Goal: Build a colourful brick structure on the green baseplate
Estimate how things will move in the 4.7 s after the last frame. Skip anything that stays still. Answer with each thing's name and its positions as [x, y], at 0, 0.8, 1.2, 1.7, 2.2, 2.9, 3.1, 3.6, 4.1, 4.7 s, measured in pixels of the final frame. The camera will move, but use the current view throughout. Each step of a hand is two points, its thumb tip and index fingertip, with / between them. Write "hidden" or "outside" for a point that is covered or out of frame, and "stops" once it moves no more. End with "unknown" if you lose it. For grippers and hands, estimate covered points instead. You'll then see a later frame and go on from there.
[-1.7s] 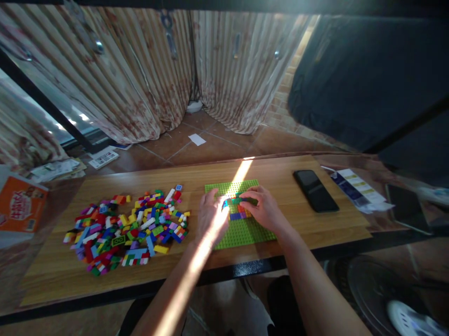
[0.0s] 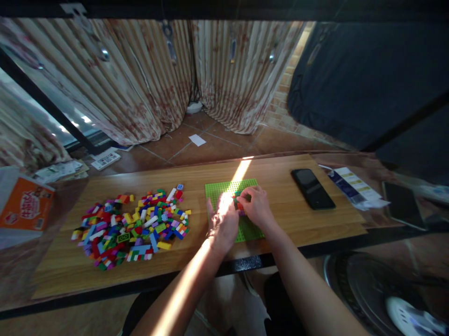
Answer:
long white brick: [171, 194] [171, 194] [173, 191] [177, 186] [207, 192] [190, 192] [202, 198] [233, 193] stops
left hand: [236, 211]/[235, 201] [161, 195]/[163, 188] [170, 196]/[172, 196] [177, 190]/[176, 189] [209, 199]/[205, 194] [192, 193]/[190, 190] [201, 196]/[201, 195] [218, 196]/[219, 194] [222, 203]/[225, 196] [224, 207]/[229, 195]
right hand: [240, 197]/[241, 199] [244, 187]/[244, 193] [241, 189]/[242, 195] [239, 189]/[239, 195] [208, 200]/[207, 203] [199, 205]/[195, 204] [211, 197]/[205, 192] [239, 192]/[238, 196] stops

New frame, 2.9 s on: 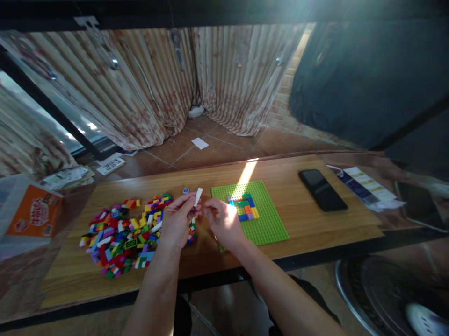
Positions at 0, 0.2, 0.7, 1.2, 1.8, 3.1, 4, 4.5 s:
long white brick: [198, 196] [210, 202] [240, 196] stops
square lavender-blue brick: [186, 190] [186, 190] [186, 190] [186, 190] [186, 190] [186, 190] [186, 190] [198, 194]
left hand: [200, 197]/[198, 194] [209, 200]/[209, 199] [226, 200]/[226, 198] [230, 207]/[232, 199] [232, 210]/[237, 199] [233, 213]/[238, 200] [232, 212]/[236, 199] [195, 195]/[193, 183]
right hand: [207, 209]/[202, 208] [219, 201]/[213, 196] [247, 195]/[245, 199] [244, 197]/[243, 201] [244, 197]/[243, 202] [250, 196]/[247, 196] [248, 195]/[244, 198] [251, 191]/[247, 193]

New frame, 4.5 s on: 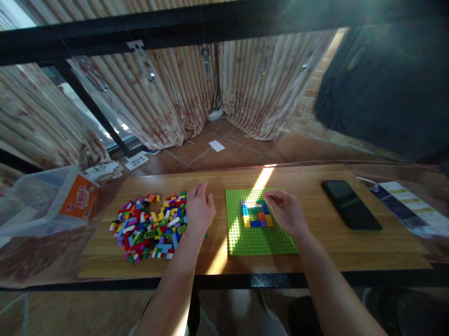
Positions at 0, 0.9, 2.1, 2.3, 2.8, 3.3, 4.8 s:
square lavender-blue brick: [214, 195] [240, 205] [245, 207] [244, 207] [245, 205] [247, 204] hidden
left hand: [210, 195]/[208, 184] [240, 205]/[239, 197] [242, 211]/[242, 202] [242, 212]/[243, 204] [245, 217]/[254, 213] [246, 219]/[254, 211] [240, 219]/[248, 211]
right hand: [266, 197]/[262, 199] [260, 203]/[258, 201] [251, 210]/[248, 210] [251, 211]/[248, 211] [249, 210]/[248, 212] [257, 206]/[253, 207] [257, 204]/[255, 206]

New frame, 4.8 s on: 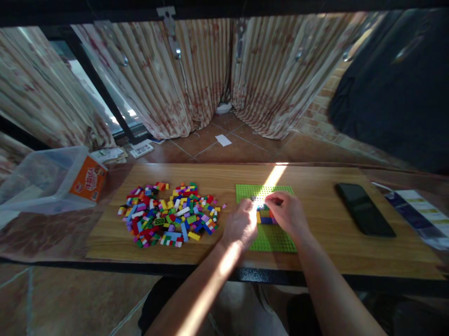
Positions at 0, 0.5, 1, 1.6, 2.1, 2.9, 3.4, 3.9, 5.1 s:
long yellow brick: [194, 235] [194, 235] [194, 235] [194, 235] [199, 229] [275, 204] [265, 210] stops
left hand: [251, 213]/[259, 206] [197, 184]/[200, 179] [196, 190]/[200, 185] [180, 187]/[183, 182] [186, 187]/[189, 182] [244, 206]/[250, 202] [254, 212]/[260, 211] [256, 213]/[261, 210] [255, 215]/[264, 208]
right hand: [268, 200]/[266, 202] [223, 219]/[219, 213] [221, 217]/[216, 220] [194, 240]/[197, 233] [203, 231]/[201, 230] [279, 209]/[272, 204] [272, 213]/[264, 211] [267, 212]/[262, 210] [269, 207]/[269, 208]

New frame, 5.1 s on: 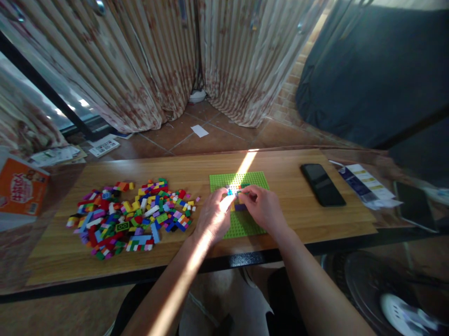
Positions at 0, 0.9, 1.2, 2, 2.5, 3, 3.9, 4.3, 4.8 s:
left hand: [228, 205]/[236, 197] [226, 203]/[233, 197] [226, 204]/[234, 197] [225, 209]/[237, 197] [230, 210]/[236, 199] [221, 210]/[230, 191] [122, 190]/[128, 184] [107, 192]/[114, 186] [124, 207]/[132, 199]
right hand: [241, 195]/[242, 196] [240, 199]/[239, 199] [240, 199]/[238, 201] [243, 195]/[243, 196] [242, 195]/[246, 201] [239, 191]/[240, 194] [155, 253]/[151, 250] [154, 242]/[152, 243] [173, 221]/[170, 225]

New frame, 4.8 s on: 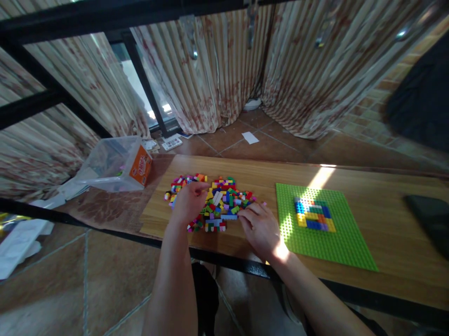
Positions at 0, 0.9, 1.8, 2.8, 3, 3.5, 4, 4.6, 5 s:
short white brick: hidden hidden hidden [201, 194] [202, 190] [254, 193] [253, 198] [248, 196] [274, 199]
left hand: [204, 192]/[209, 187] [218, 187]/[225, 180] [192, 185]/[196, 180] [200, 198]/[204, 188] [204, 194]/[206, 185] [255, 199]/[252, 188] [254, 204]/[252, 195] [254, 199]/[250, 193] [277, 204]/[271, 200]
right hand: [241, 215]/[237, 218] [243, 215]/[238, 218] [240, 217]/[237, 220] [241, 217]/[237, 220] [242, 216]/[237, 219] [253, 202]/[253, 199] [254, 200]/[249, 203] [252, 206]/[245, 203] [280, 204]/[275, 200]

